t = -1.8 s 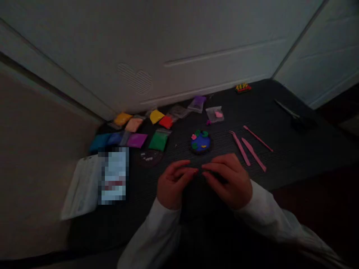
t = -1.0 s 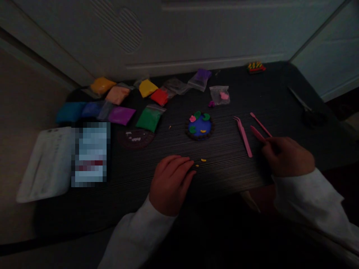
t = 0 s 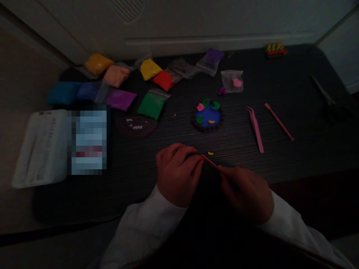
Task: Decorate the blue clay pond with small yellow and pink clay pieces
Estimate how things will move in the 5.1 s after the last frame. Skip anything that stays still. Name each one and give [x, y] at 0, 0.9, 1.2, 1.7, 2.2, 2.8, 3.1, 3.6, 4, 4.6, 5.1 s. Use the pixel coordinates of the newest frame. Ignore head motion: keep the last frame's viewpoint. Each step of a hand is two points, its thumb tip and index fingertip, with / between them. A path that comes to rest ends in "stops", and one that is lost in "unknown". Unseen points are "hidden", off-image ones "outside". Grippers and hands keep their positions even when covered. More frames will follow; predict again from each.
pink plastic clay knife: [214, 165] [214, 165] [213, 164] [217, 162] [235, 146] [229, 141] [225, 137] stops
small yellow clay lump: [203, 158] [202, 157] [202, 156] [202, 157] [196, 157] [188, 158] [185, 158] [175, 151] [180, 152] [190, 155] [182, 152]
left hand: [201, 162]/[202, 158] [202, 162]/[201, 158] [201, 162]/[201, 158] [201, 162]/[201, 158] [201, 161]/[201, 157] [188, 162]/[191, 152] [188, 162]/[185, 158] [168, 152]/[166, 148] [170, 151]/[174, 154] [194, 149]/[198, 159] [202, 159]/[203, 161]
right hand: [223, 180]/[217, 169] [221, 180]/[214, 169] [218, 176]/[211, 166] [226, 180]/[217, 168] [241, 163]/[237, 148] [231, 158]/[228, 145] [221, 156]/[217, 145] [220, 157]/[216, 149] [220, 157]/[216, 147] [221, 156]/[218, 147] [225, 155]/[221, 146]

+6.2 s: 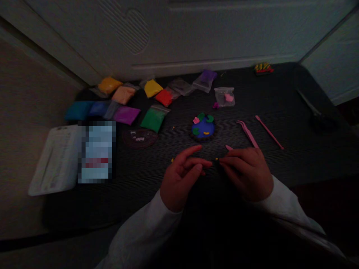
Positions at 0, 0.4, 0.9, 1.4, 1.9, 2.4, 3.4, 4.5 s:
tiny yellow clay crumb: [217, 159] [234, 138] [236, 135] hidden hidden hidden hidden [217, 158]
left hand: [203, 166]/[201, 147] [195, 160]/[196, 151] [196, 159]/[198, 152] [197, 160]/[199, 153] [196, 160]/[198, 154] [196, 161]/[199, 155] [196, 161]/[199, 155] [196, 161]/[198, 157]
right hand: [225, 166]/[220, 161] [226, 160]/[223, 157] [239, 142]/[238, 134] [224, 160]/[220, 158] [223, 170]/[216, 159] [221, 179]/[219, 157] [222, 182]/[220, 160] [224, 172]/[219, 159]

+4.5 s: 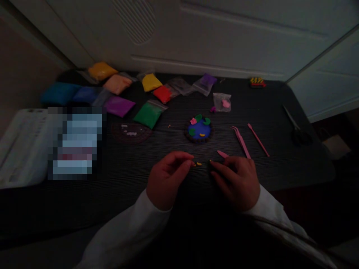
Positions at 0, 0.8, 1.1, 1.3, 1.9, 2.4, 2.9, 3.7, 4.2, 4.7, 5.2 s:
small yellow clay strip: [199, 164] [205, 159] [204, 159] [205, 159] [192, 168] [193, 167] [193, 168] [204, 172] [209, 162] [207, 165] [210, 163]
left hand: [190, 162]/[193, 158] [183, 167]/[184, 162] [163, 162]/[163, 157] [166, 165]/[166, 159] [188, 168]/[188, 166] [192, 172]/[195, 164] [191, 170]/[193, 167] [170, 166]/[171, 157] [168, 165]/[172, 156] [172, 167]/[167, 166] [152, 161]/[153, 146]
right hand: [216, 175]/[212, 162] [210, 164]/[208, 158] [209, 164]/[207, 159] [210, 165]/[208, 159] [198, 174]/[195, 168] [199, 172]/[196, 167] [197, 173]/[196, 169] [204, 174]/[206, 171] [211, 169]/[206, 164] [206, 171]/[209, 167] [211, 169]/[210, 164]

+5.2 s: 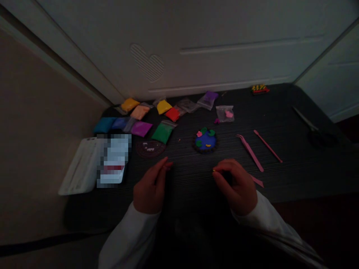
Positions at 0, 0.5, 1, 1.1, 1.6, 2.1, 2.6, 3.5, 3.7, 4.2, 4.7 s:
left hand: [167, 171]/[167, 158] [185, 184]/[181, 181] [173, 169]/[172, 162] [173, 167]/[173, 162] [171, 169]/[171, 164] [182, 187]/[176, 166] [199, 170]/[193, 152] [197, 179]/[192, 156] [194, 185]/[184, 157] [163, 204]/[151, 178] [189, 184]/[177, 159]

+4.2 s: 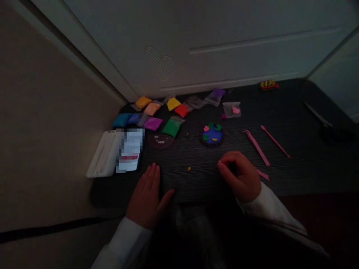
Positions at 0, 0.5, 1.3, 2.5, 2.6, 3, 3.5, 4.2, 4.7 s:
left hand: [171, 190]/[161, 167] [195, 173]/[184, 150] [177, 184]/[161, 163] [183, 175]/[173, 154] unknown

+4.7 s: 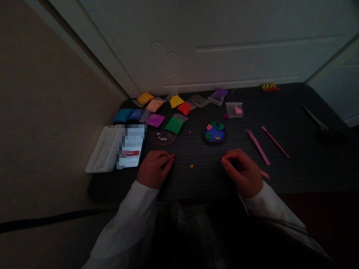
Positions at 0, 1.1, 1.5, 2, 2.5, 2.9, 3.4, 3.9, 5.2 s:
left hand: [173, 161]/[175, 156] [177, 157]/[177, 156] [176, 158]/[175, 158] [176, 155]/[175, 154] [180, 153]/[180, 152] [177, 151]/[176, 152] [174, 155]/[174, 153] [176, 155]/[176, 154] [175, 161]/[174, 159]

